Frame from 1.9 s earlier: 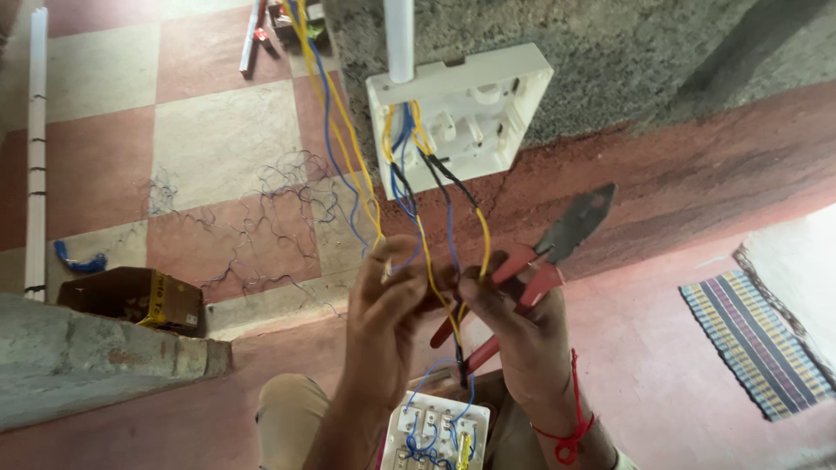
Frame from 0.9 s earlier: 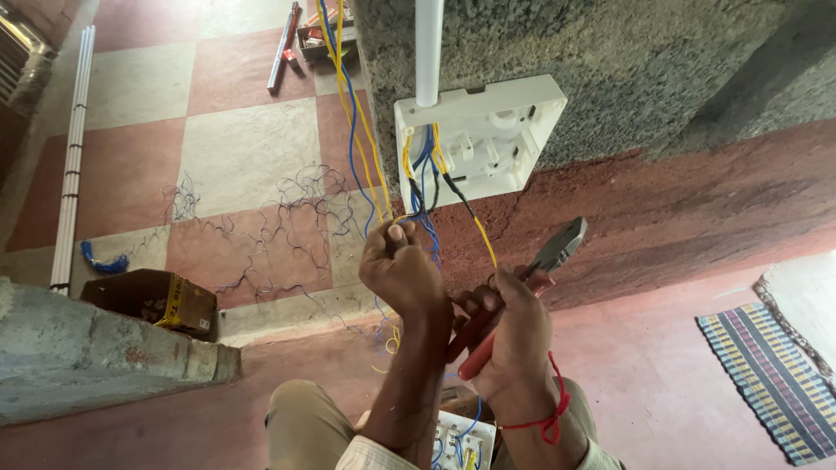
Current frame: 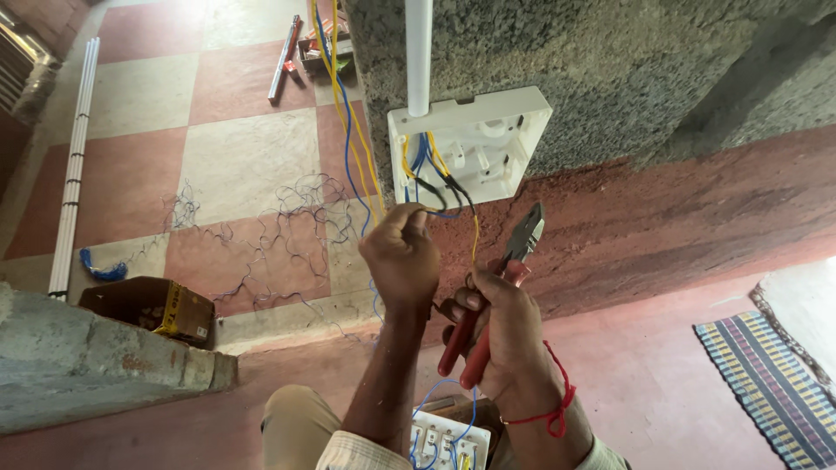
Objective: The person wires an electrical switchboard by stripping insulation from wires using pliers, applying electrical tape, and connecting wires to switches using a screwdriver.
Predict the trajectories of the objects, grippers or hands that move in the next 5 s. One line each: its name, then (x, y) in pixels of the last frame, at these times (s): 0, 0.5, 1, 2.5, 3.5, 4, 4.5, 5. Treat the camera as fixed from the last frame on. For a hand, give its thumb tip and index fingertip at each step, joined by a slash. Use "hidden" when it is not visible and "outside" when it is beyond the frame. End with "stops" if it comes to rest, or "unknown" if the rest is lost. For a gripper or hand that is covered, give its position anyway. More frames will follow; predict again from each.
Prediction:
red-handled pliers: (504, 272) (501, 267) (522, 301) (480, 301) (500, 327) (519, 380) (495, 361) (490, 352)
yellow wire with black tape: (426, 209) (451, 211) (372, 204) (423, 276) (412, 282) (434, 281) (438, 269) (423, 249)
yellow wire with black tape: (475, 222) (477, 225) (470, 252) (560, 187) stops
blue wire with black tape: (457, 202) (467, 207) hidden (440, 246) (479, 220) stops
left hand: (409, 213)/(423, 209) (426, 237)/(438, 210) (355, 205)/(363, 190) (432, 355)/(445, 391) (411, 370)/(429, 368) (445, 378)/(458, 386) (442, 358)/(455, 338) (489, 298)/(486, 287)
right hand: (476, 264)/(484, 278) (470, 263)/(479, 272) (488, 294)/(493, 312) (461, 301)/(457, 304) (475, 315)/(465, 317) (472, 376)/(481, 374) (457, 366)/(466, 373) (492, 394)/(475, 387)

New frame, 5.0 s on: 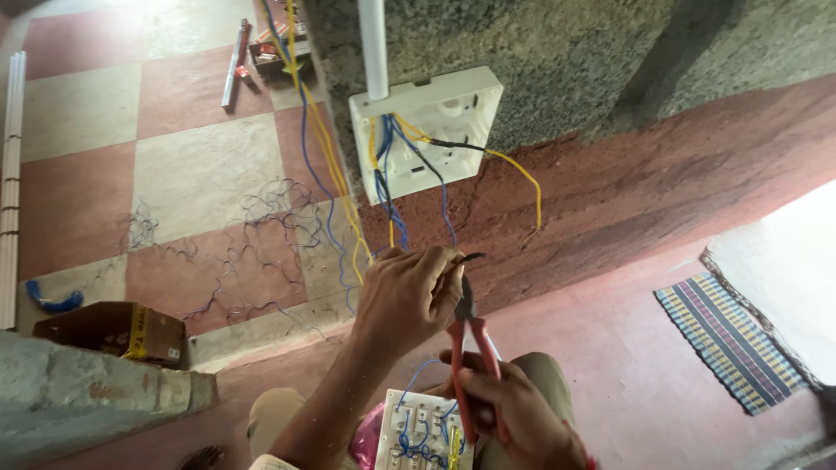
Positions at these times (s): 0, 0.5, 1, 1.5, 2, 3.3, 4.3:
red-handled pliers: (468, 329) (497, 322) (490, 307) (483, 301) (514, 308) (503, 364) (489, 318)
yellow wire with black tape: (392, 232) (397, 233) (394, 231) (390, 231) (386, 225) (394, 252) (393, 233)
left hand: (460, 274)/(456, 263) (473, 270)/(464, 268) (488, 303)/(462, 281) (461, 277)/(438, 282) (463, 283)/(444, 261) (410, 314)/(424, 292) (453, 282)/(459, 268)
right hand: (472, 369)/(456, 365) (495, 357)/(510, 309) (490, 344)/(482, 340) (482, 334)/(467, 328) (506, 350)/(485, 332) (492, 408)/(477, 394) (484, 339)/(484, 327)

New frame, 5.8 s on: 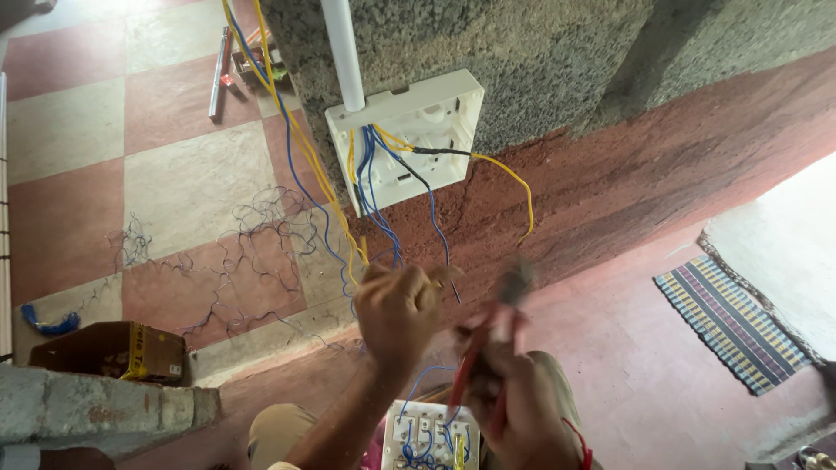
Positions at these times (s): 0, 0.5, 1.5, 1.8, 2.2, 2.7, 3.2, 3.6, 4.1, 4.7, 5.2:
red-handled pliers: (500, 326) (493, 335) (487, 380) (504, 385) (516, 396) (521, 403) (528, 401) (545, 393) (546, 392) (537, 395) (530, 393)
yellow tester screwdriver: (460, 452) (460, 452) (460, 452) (460, 452) (460, 452) (455, 424) (438, 434) (422, 443) (448, 461) outside outside
yellow wire with black tape: (364, 245) (380, 246) (362, 273) stops
left hand: (437, 274)/(434, 287) (460, 280)/(449, 279) (370, 360)/(366, 351) (380, 378)/(376, 370) (412, 389)/(406, 378) (467, 432)/(445, 421) (474, 469)/(475, 447) (431, 437)/(429, 412) outside outside (471, 373)/(458, 354)
right hand: (492, 331)/(466, 338) (491, 368)/(471, 363) (496, 414)/(465, 391) (507, 410)/(484, 395) (518, 421)/(497, 422) (519, 425)/(506, 434) (529, 420)/(510, 433) (549, 410)/(526, 397) (547, 408)/(523, 397) (539, 416)/(520, 401) (531, 409)/(513, 410)

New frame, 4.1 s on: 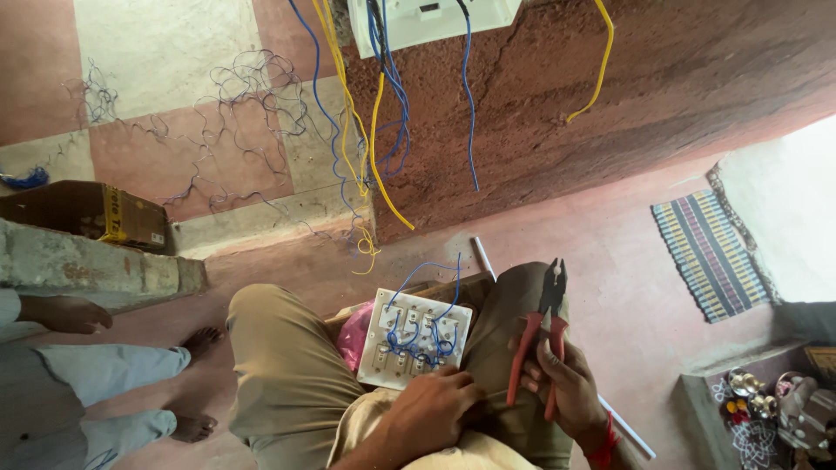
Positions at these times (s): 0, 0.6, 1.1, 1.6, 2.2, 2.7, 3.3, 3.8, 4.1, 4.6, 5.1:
red-handled pliers: (546, 324) (535, 326) (529, 323) (504, 313) (485, 319) (488, 321) (490, 325) (498, 324) (484, 319) (498, 312) (458, 349)
white switch plate with blue wires: (414, 342) (414, 342) (414, 342) (414, 342) (414, 342) (414, 342) (414, 342) (403, 346) (398, 343) (394, 345) (334, 320)
yellow tester screwdriver: (436, 379) (459, 397) (451, 396) stops
left hand: (459, 413)/(474, 396) (443, 396)/(445, 395) (469, 296)/(457, 276) (453, 300)/(453, 302) (455, 296)/(465, 309) (451, 292)/(460, 308) (454, 297)/(458, 311) (469, 313)/(451, 317) (443, 297)/(443, 308) (433, 292)/(416, 311) (362, 255)/(371, 255)
right hand: (546, 339)/(519, 326) (535, 346)/(515, 329) (527, 339)/(506, 338) (507, 337)/(505, 310) (488, 343)/(491, 334) (488, 347)/(484, 344) (490, 345)/(494, 339) (513, 349)/(514, 349) (479, 337)/(479, 330) (487, 328)/(472, 344) (464, 353)/(454, 326)

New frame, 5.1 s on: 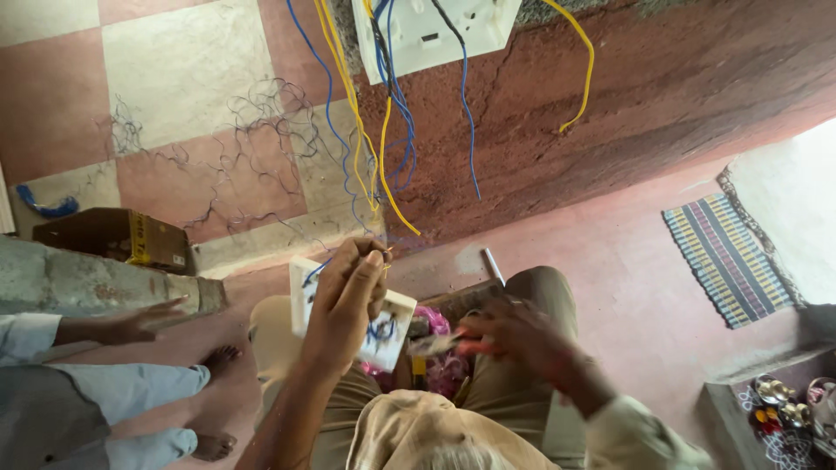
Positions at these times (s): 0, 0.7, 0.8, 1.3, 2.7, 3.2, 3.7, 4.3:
red-handled pliers: (468, 345) (429, 371) stops
white switch plate with blue wires: (353, 313) (385, 313) (389, 316) (396, 274) (432, 256) (430, 258) (410, 259) (427, 244)
yellow wire with black tape: (381, 163) (381, 163) (381, 163) (424, 166) (432, 141) (426, 138) stops
left hand: (374, 258)/(382, 258) (404, 273)/(411, 270) (401, 272)/(408, 270) (433, 252)/(437, 245) (458, 242)/(469, 234) (442, 244)/(465, 234) stops
right hand: (475, 350)/(463, 325) (471, 268)/(464, 260) (453, 261)/(448, 240) (459, 255)/(462, 245) (497, 244)/(493, 260) (491, 257)/(497, 233) (491, 248)/(491, 239) (493, 252)/(499, 249)

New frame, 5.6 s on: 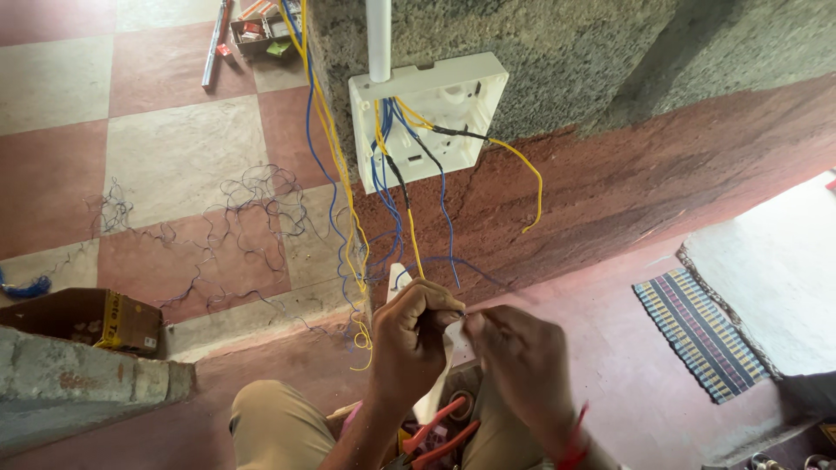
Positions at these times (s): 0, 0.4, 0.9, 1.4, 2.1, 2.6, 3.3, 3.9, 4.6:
white switch plate with blue wires: (421, 342) (415, 333) (413, 331) (410, 334) (410, 341) (408, 329) (427, 378) (447, 372) (459, 374)
yellow tester screwdriver: hidden hidden hidden hidden hidden (490, 377) (489, 336) (550, 311) (519, 343)
yellow wire with black tape: (413, 235) (411, 235) (408, 241) (396, 237) (396, 237) (386, 232) (415, 236) stops
left hand: (434, 315)/(455, 307) (427, 312)/(449, 303) (429, 309)/(446, 303) (421, 300)/(438, 294) (426, 296)/(435, 295) (430, 280)/(434, 279) (387, 302)/(371, 272) (424, 349)/(421, 338) (449, 354)/(441, 340)
right hand: (473, 320)/(470, 338) (471, 321)/(477, 306) (471, 319)/(466, 318) (462, 354)/(463, 355) (441, 456)/(429, 448) (502, 355)/(484, 345) (476, 337)/(458, 341) (524, 327)/(525, 297) (503, 344)/(535, 316)

